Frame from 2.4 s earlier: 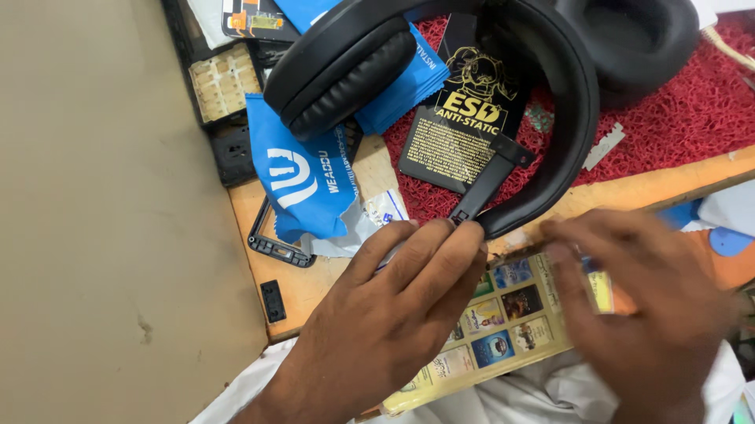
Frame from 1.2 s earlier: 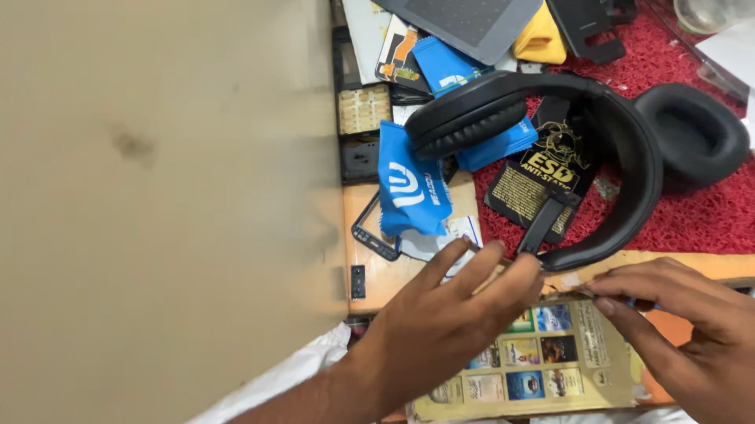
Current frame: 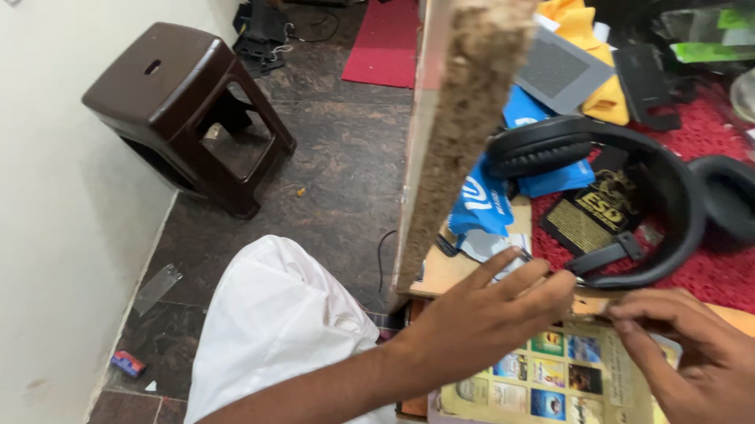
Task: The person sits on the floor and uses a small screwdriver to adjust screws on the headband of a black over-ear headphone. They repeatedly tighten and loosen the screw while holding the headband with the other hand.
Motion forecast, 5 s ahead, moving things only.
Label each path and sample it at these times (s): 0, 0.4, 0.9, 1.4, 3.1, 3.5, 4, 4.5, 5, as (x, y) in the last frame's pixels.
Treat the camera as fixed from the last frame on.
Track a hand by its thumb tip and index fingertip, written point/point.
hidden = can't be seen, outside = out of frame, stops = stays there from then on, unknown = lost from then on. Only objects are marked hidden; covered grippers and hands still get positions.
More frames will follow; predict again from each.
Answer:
black over-ear headphones: (661, 163) (672, 175) (679, 177) (680, 177) (679, 178) (674, 178) (643, 150) (643, 163) (664, 172)
small metal blade tool: (602, 316) (587, 311) (577, 314) (570, 313) (596, 337) hidden hidden hidden hidden
left hand: (527, 324)/(560, 294) (503, 323)/(555, 291) (512, 324)/(556, 298) (522, 329)/(557, 294) (516, 340)/(554, 300) (508, 337)/(547, 299) (527, 239)/(551, 214) (528, 292)/(547, 270) (494, 316)/(555, 282)
right hand: (621, 326)/(618, 311) (607, 325)/(600, 299) (593, 329)/(588, 298) (593, 339)/(579, 308) (606, 357)/(609, 331) (586, 363)/(578, 324) unknown

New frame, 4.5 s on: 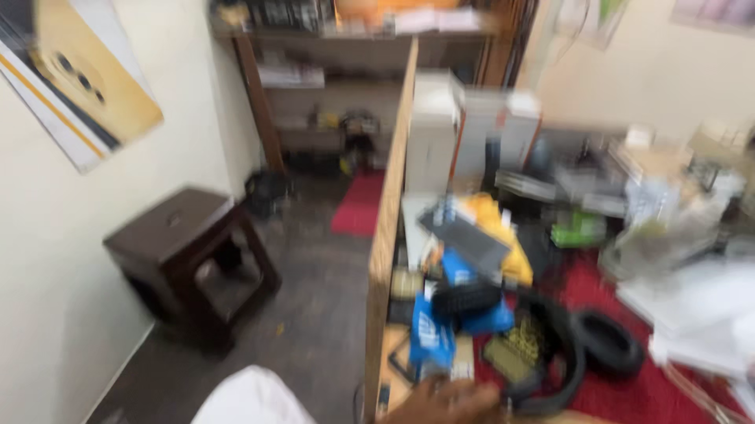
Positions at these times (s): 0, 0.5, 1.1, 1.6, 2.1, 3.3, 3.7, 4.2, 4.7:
black over-ear headphones: (554, 316) (561, 323) (564, 321) (557, 320) (550, 319) (559, 321) (563, 325) stops
left hand: outside/(501, 414) outside/(500, 420) outside unknown
right hand: outside/(497, 410) outside outside unknown

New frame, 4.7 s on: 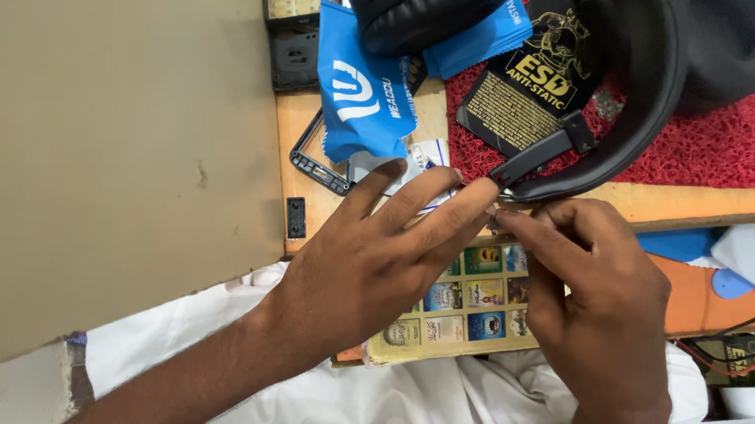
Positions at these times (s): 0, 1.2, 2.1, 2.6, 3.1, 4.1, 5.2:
black over-ear headphones: (646, 26) (644, 37) (634, 8) outside outside outside outside
left hand: (447, 260)/(477, 217) (450, 258)/(461, 227) (428, 249)/(467, 215) (425, 164)/(474, 118) (452, 215)/(472, 194) (435, 257)/(471, 206) (427, 234)/(463, 205)
right hand: (532, 256)/(507, 209) (532, 251)/(515, 217) (534, 251)/(536, 229) unknown

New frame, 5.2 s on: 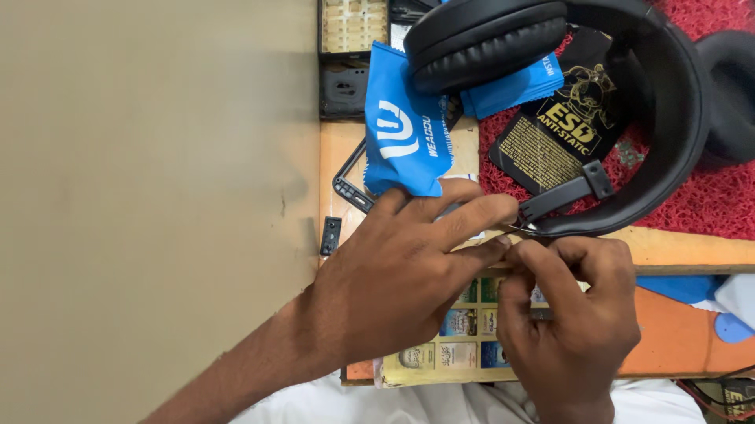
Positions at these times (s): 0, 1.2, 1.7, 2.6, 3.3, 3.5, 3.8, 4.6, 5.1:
left hand: (451, 283)/(490, 258) (450, 278)/(492, 247) (453, 281)/(498, 246) (451, 283)/(498, 246) (458, 279)/(497, 245) (459, 283)/(502, 251) (458, 287)/(498, 251) (468, 287)/(499, 251) (473, 286)/(503, 251)

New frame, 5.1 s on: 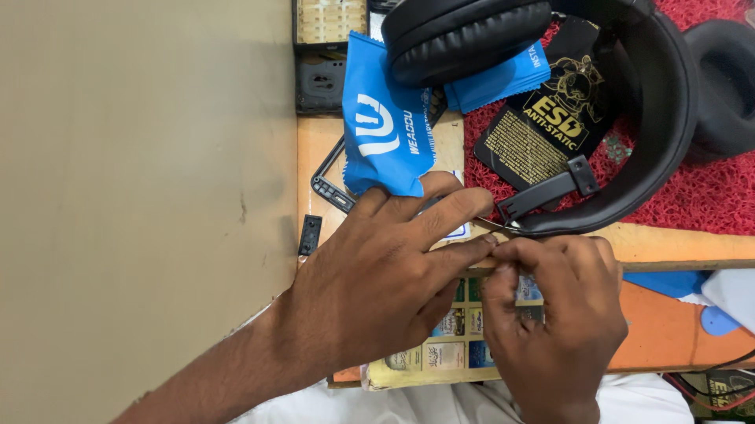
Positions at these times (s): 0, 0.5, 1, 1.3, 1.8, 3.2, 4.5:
black over-ear headphones: (651, 53) (652, 53) (651, 53) (650, 51) (654, 52) (655, 50) (659, 71)
left hand: (457, 283)/(487, 247) (452, 288)/(482, 246) (451, 293)/(484, 249) (449, 301)/(487, 245) (456, 299)/(481, 251) (470, 298)/(483, 256) (465, 278)/(507, 252)
right hand: (506, 265)/(509, 250) (511, 272)/(514, 254) (495, 268)/(499, 252) (514, 270)/(514, 253) (495, 272)/(499, 253) (494, 279)/(504, 260) (533, 314)/(538, 278)

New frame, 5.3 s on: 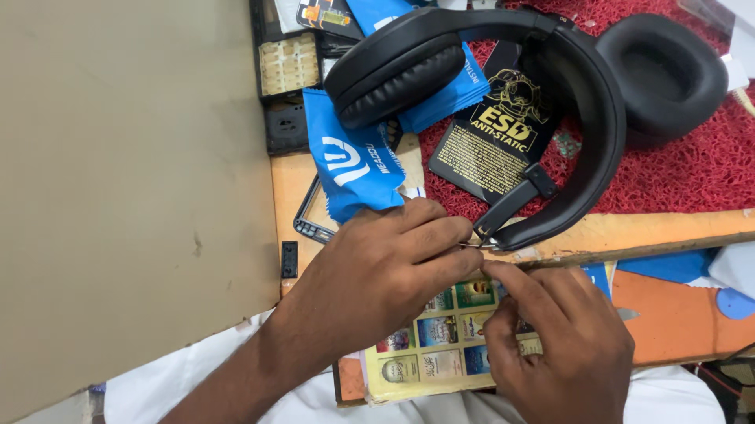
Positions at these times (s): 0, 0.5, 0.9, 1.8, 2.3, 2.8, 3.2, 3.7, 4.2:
left hand: (449, 275)/(475, 254) (435, 291)/(472, 251) (432, 295)/(460, 256) (431, 296)/(462, 250) (423, 303)/(461, 257) (418, 304)/(460, 258) (427, 308)/(466, 257) (418, 297)/(474, 252) (413, 316)/(472, 257)
right hand: (511, 308)/(496, 262) (520, 292)/(520, 258) (499, 270)/(495, 256) (510, 269)/(508, 259) (502, 269)/(500, 260) (515, 271)/(514, 260) (534, 270)/(532, 255) (519, 312)/(506, 276) (478, 354)/(470, 281)

